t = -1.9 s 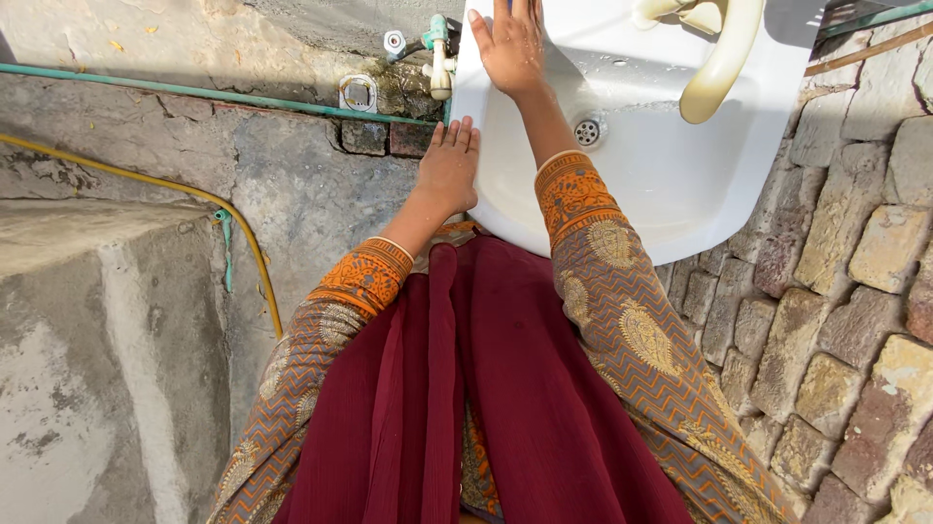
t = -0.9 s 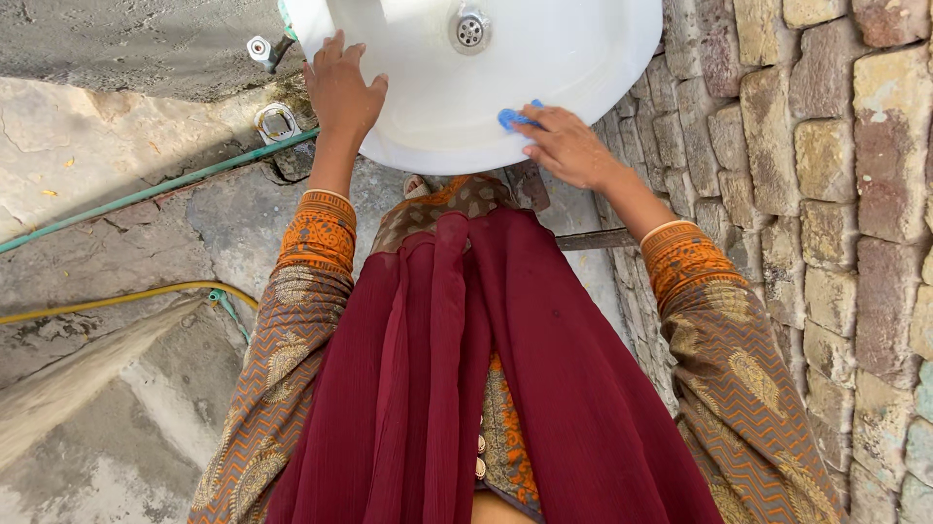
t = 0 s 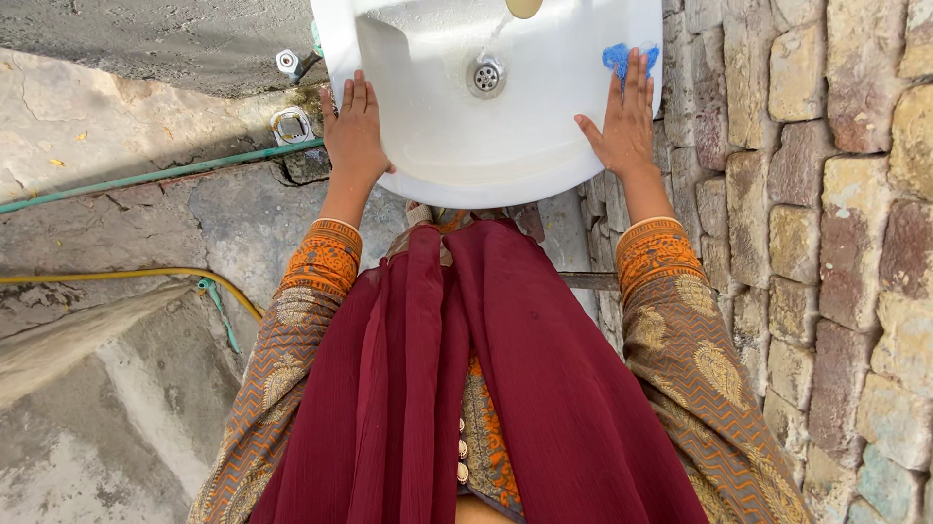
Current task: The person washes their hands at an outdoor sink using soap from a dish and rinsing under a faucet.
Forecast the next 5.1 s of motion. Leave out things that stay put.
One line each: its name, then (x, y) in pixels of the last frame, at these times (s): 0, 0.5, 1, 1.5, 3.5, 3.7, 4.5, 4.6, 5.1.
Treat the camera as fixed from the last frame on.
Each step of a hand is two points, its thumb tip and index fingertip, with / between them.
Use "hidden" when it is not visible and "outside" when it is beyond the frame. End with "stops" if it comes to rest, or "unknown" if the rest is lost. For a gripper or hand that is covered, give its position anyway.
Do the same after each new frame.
blue mesh scrubber: (627, 60) outside outside outside (385, 27) outside (457, 149) (539, 114) (426, 150)
left hand: (390, 172)/(364, 81) (371, 145)/(357, 94) (370, 141)/(349, 94) (373, 136)/(353, 90) (374, 148)/(358, 95) (374, 148)/(357, 92) (382, 137)/(365, 94) (384, 144)/(367, 100) (387, 129)/(376, 107)
right hand: (576, 116)/(622, 64) outside outside outside (409, 24)/(404, 16) outside (472, 166)/(456, 149) (537, 138)/(528, 117) (433, 171)/(428, 152)

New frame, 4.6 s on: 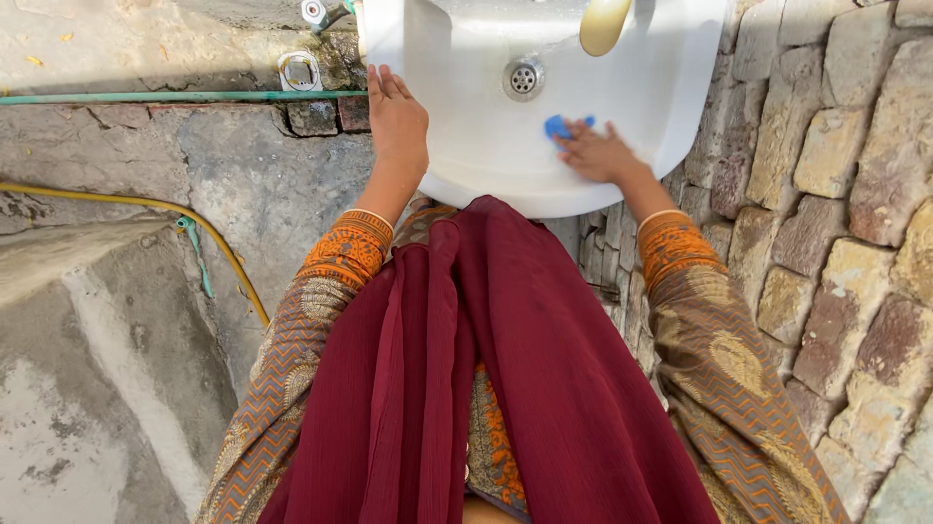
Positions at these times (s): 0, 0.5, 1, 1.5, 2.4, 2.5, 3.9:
blue mesh scrubber: (566, 128) (447, 141) (476, 133) (555, 11) outside outside (576, 4)
left hand: (404, 125)/(397, 76) (412, 110)/(404, 84) (412, 112)/(407, 71) (413, 110)/(407, 59) (413, 115)/(406, 56) (413, 115)/(406, 55) (418, 114)/(416, 55)
right hand: (559, 152)/(554, 128) (451, 165)/(448, 143) (484, 155)/(484, 129) outside outside outside outside

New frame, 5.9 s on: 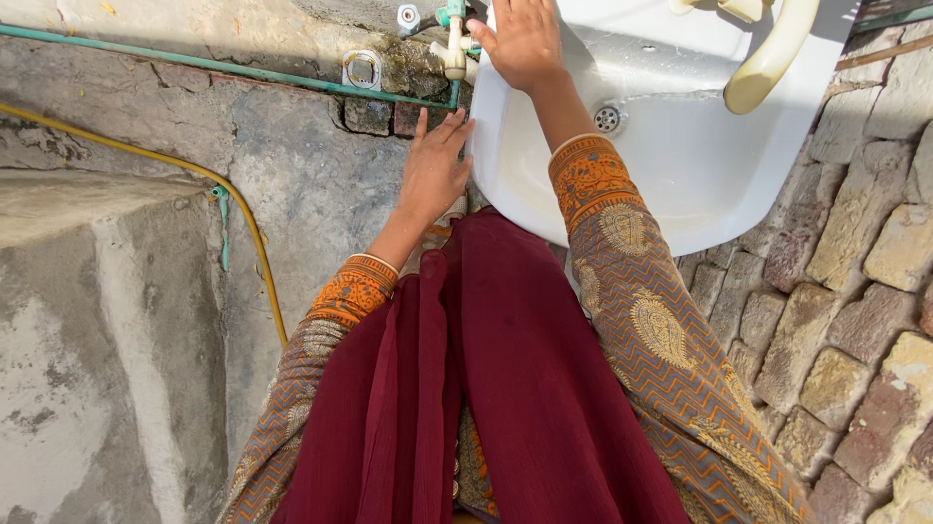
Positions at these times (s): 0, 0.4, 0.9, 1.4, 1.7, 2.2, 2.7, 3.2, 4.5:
blue mesh scrubber: hidden (499, 131) (625, 213) (781, 183) (827, 106) (760, 70) (685, 29) outside (717, 209)
left hand: (469, 164)/(473, 123) (500, 153)/(500, 117) (514, 170)/(504, 123) (525, 196)/(490, 117) (508, 213)/(491, 110) (498, 213)/(495, 103) (495, 212)/(491, 108) (493, 213)/(490, 108) (513, 174)/(511, 125)

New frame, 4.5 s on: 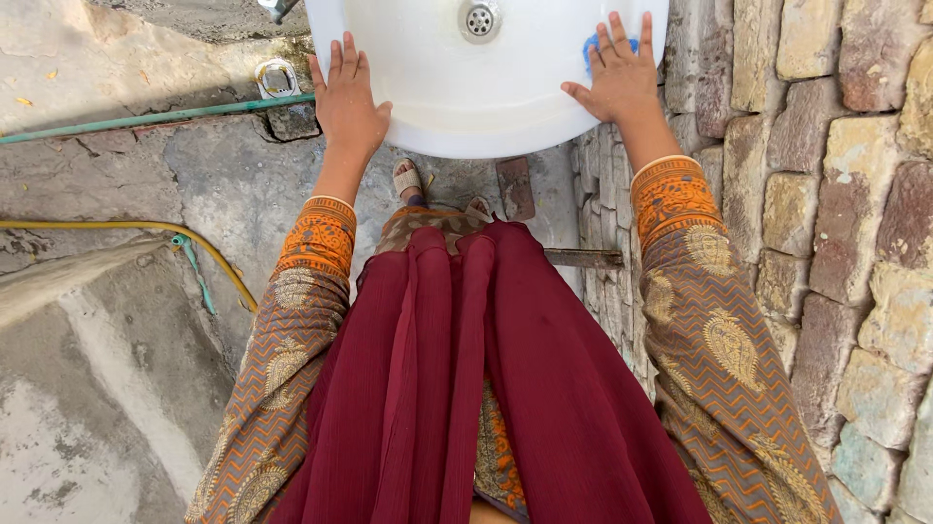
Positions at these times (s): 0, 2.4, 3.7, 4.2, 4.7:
left hand: (384, 99)/(356, 48) (356, 100)/(351, 50) (361, 96)/(360, 54) stops
right hand: (554, 86)/(581, 45) outside unknown

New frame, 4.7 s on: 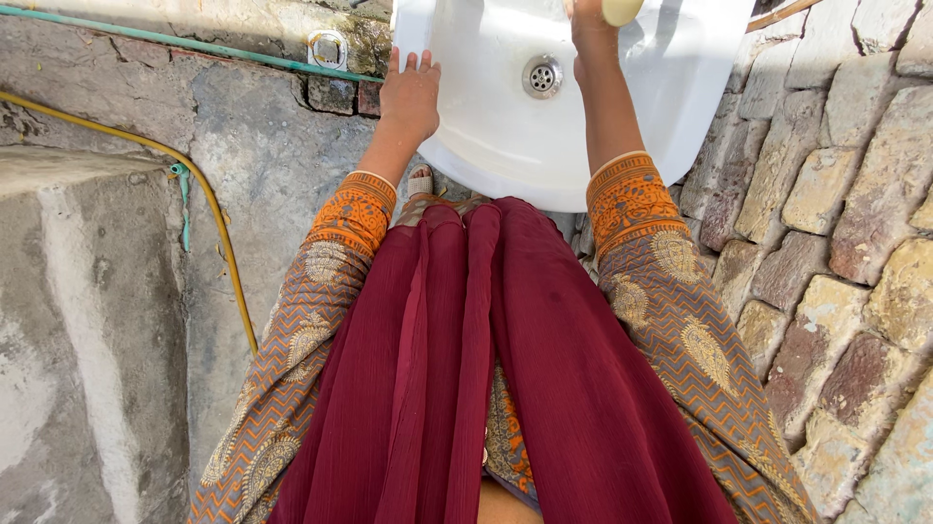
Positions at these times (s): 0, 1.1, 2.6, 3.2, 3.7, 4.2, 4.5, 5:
blue mesh scrubber: hidden (572, 2) (656, 39) (474, 133) (529, 113) (598, 83) outside outside
left hand: (422, 99)/(434, 64) (424, 119)/(438, 72) (428, 125)/(437, 70) (425, 123)/(436, 70) (446, 105)/(449, 59) (639, 6)/(633, 37) outside/(587, 25) (517, 21)/(526, 24)
right hand: outside (588, 30)/(552, 3) (604, 88)/(625, 36) (480, 147)/(475, 122) (510, 140)/(517, 112) (594, 62)/(598, 50) outside (573, 10)/outside

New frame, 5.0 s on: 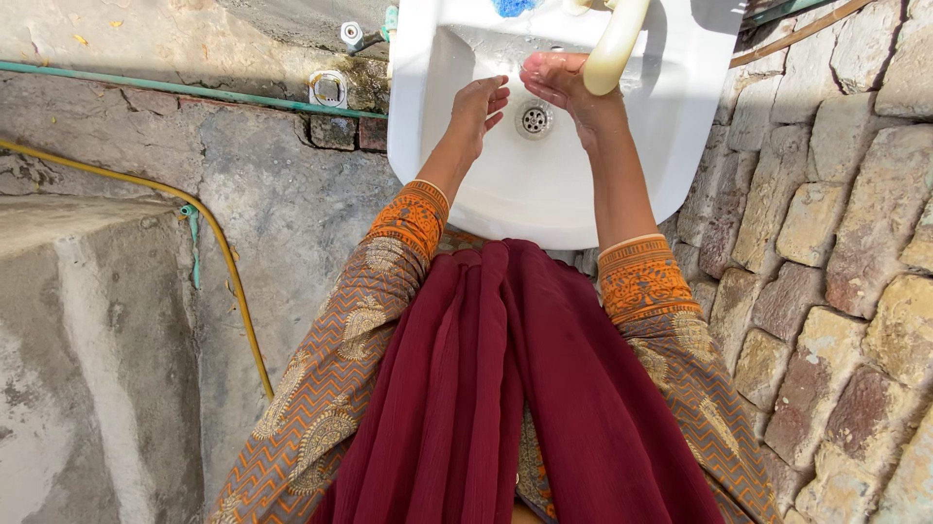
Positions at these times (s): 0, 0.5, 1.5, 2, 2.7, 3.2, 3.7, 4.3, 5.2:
blue mesh scrubber: (513, 4) (513, 4) (513, 4) (513, 4) (513, 4) (513, 4) (513, 4) (513, 4) (399, 35)
left hand: (495, 77)/(504, 79) (620, 73)/(610, 91) (452, 131)/(423, 88) (450, 146)/(419, 95) (451, 152)/(423, 96) (448, 154)/(423, 96) (449, 157)/(421, 98) (445, 164)/(423, 97) (384, 148)/(384, 108)
right hand: (546, 70)/(538, 60) (656, 67)/(633, 91) (547, 35)/(525, 31) (553, 26)/(526, 17) (604, 48)/(586, 39) (637, 43)/(626, 16) (609, 56)/(601, 44) (521, 37)/outside (376, 81)/(383, 33)

